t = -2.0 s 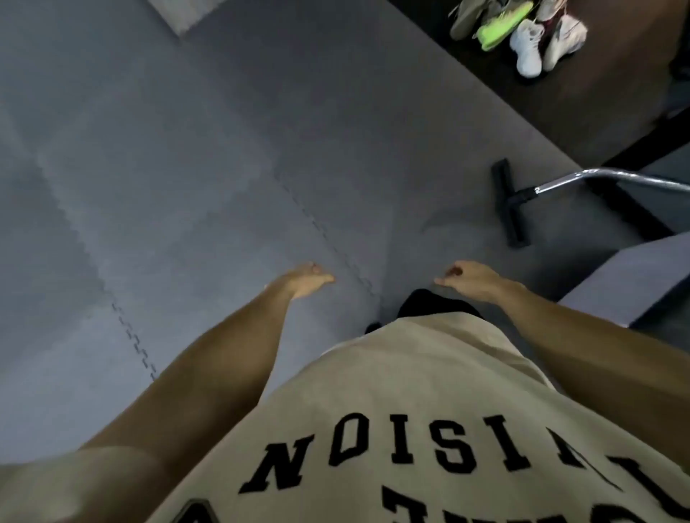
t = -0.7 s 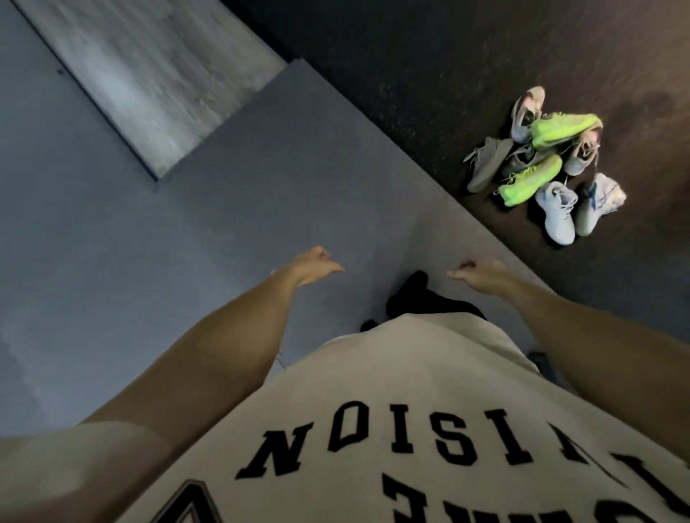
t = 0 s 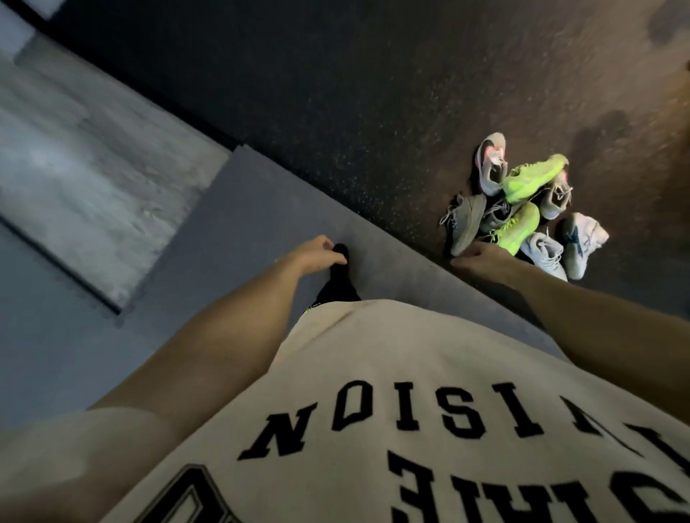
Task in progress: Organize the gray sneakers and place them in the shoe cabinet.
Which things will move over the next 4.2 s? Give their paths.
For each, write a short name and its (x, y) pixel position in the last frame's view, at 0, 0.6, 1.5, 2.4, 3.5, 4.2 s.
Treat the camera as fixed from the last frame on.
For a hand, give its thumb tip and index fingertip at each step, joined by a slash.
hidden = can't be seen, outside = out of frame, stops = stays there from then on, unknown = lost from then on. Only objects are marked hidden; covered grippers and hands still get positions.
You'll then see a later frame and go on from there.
gray sneaker: (466, 222) (466, 222) (466, 222) (465, 225) (447, 171) (430, 131)
gray sneaker: (497, 216) (497, 216) (497, 216) (497, 216) (479, 203) (492, 161)
left hand: (348, 261)/(332, 251) (409, 118)/(406, 111) (457, 172)/(463, 165) (465, 198)/(469, 193) (423, 148)/(416, 149) (410, 147)/(409, 154)
right hand: (447, 259)/(456, 260) (511, 178)/(520, 195) (509, 215)/(516, 224) (495, 226)/(505, 222) (468, 206)/(476, 206) (463, 185)/(468, 184)

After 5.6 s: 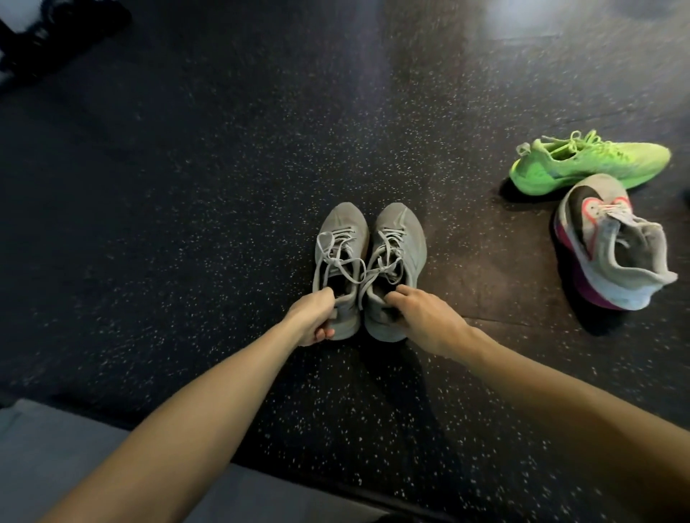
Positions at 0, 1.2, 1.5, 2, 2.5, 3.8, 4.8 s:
gray sneaker: (341, 267) (339, 251) stops
gray sneaker: (394, 267) (409, 275) stops
neon green sneaker: (588, 163) (588, 163) (588, 163) (602, 156) (587, 161) (526, 188) (455, 266)
neon green sneaker: outside outside outside outside outside outside (525, 285)
left hand: (327, 295)/(335, 311) (624, 246)/(594, 225) (655, 254)/(631, 235) (580, 180)/(574, 162) (551, 177)/(557, 157) (523, 251)/(527, 246) (489, 312)/(485, 301)
right hand: (390, 315)/(388, 307) outside outside outside outside outside (558, 297)/(565, 288)

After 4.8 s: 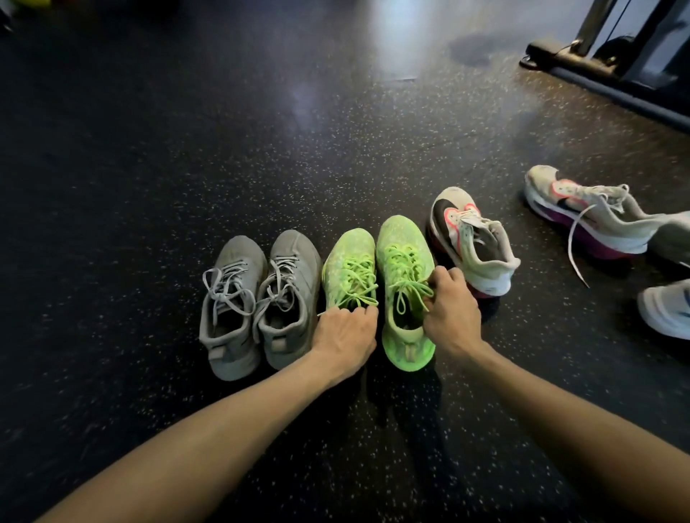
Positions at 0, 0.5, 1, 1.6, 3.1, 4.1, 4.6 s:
neon green sneaker: (350, 283) (351, 303) (344, 299) stops
neon green sneaker: (406, 289) (404, 308) (355, 285) stops
white, black and pink sneaker: (472, 242) (472, 242) (472, 242) (467, 235) (466, 299) (440, 290) (440, 290)
white, black and pink sneaker: (591, 211) (591, 211) (591, 211) (591, 202) (538, 293) (503, 307) (503, 307)
left hand: (375, 320)/(372, 310) (393, 299)/(370, 297) (467, 277)/(451, 235) (524, 278)/(498, 259) (524, 366)/(505, 350) (647, 252)/(617, 231) (683, 254)/(674, 240)
right hand: (428, 295)/(431, 286) (416, 305)/(422, 295) (538, 229)/(552, 204) (613, 219)/(641, 185) (545, 341)/(556, 334) (686, 272)/outside outside

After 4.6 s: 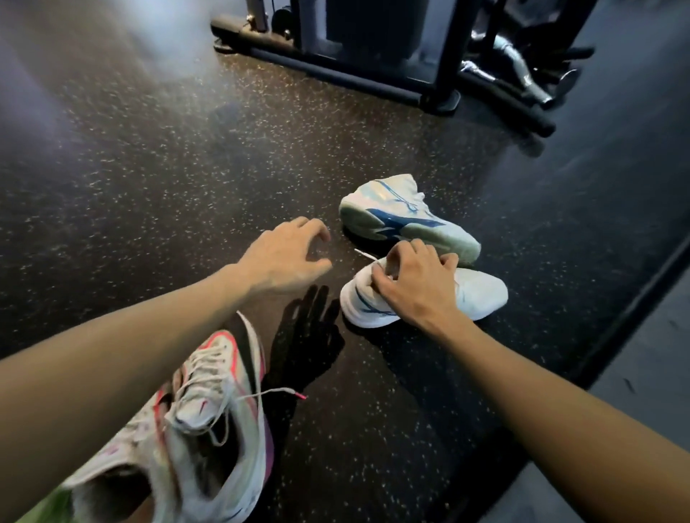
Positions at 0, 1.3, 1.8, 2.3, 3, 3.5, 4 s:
white and blue sneaker: (426, 293) (426, 285) (423, 299) (379, 335) (334, 340) (300, 362) (291, 369)
white and blue sneaker: (408, 218) (405, 220) (401, 227) (404, 227) (448, 240) (409, 290) (365, 350)
left hand: (330, 261)/(328, 242) (370, 309)/(377, 291) (376, 331)/(371, 313) (366, 398)/(336, 377) (378, 385)/(344, 392) (348, 402)/(319, 398) (346, 426)/(309, 407)
right hand: (376, 262)/(392, 265) (374, 200)/(407, 171) (368, 221)/(391, 189) (413, 231)/(407, 215) (410, 249)/(417, 243) (411, 346)/(422, 331) (372, 431)/(378, 414)

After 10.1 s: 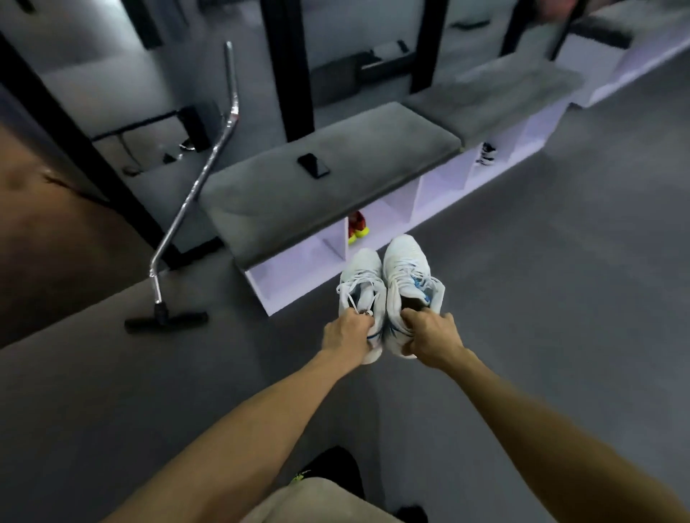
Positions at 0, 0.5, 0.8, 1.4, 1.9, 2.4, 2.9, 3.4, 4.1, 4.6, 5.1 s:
white and blue sneaker: (361, 300) (285, 191) (261, 153) (262, 173) (277, 249) (284, 274) (300, 310) (289, 292) (269, 276) stops
white and blue sneaker: (410, 291) (326, 171) (297, 127) (289, 148) (297, 229) (301, 254) (314, 292) (303, 276) (284, 266) stops
left hand: (370, 336)/(366, 326) (306, 225)/(300, 215) (282, 182)/(276, 174) (282, 198)/(276, 190) (289, 265)/(287, 261) (300, 292)/(297, 292) (311, 320)/(308, 319) (298, 301)/(296, 298) (276, 281)/(273, 273) (270, 276)/(265, 267) (282, 285)/(270, 271)
right hand: (404, 338)/(402, 319) (338, 218)/(329, 199) (313, 172)/(302, 154) (305, 187)/(295, 172) (308, 254)/(301, 244) (311, 283)/(309, 277) (325, 312)/(320, 305) (312, 294)/(306, 286) (291, 281)/(283, 271) (284, 276)/(276, 266) (287, 280)/(279, 265)

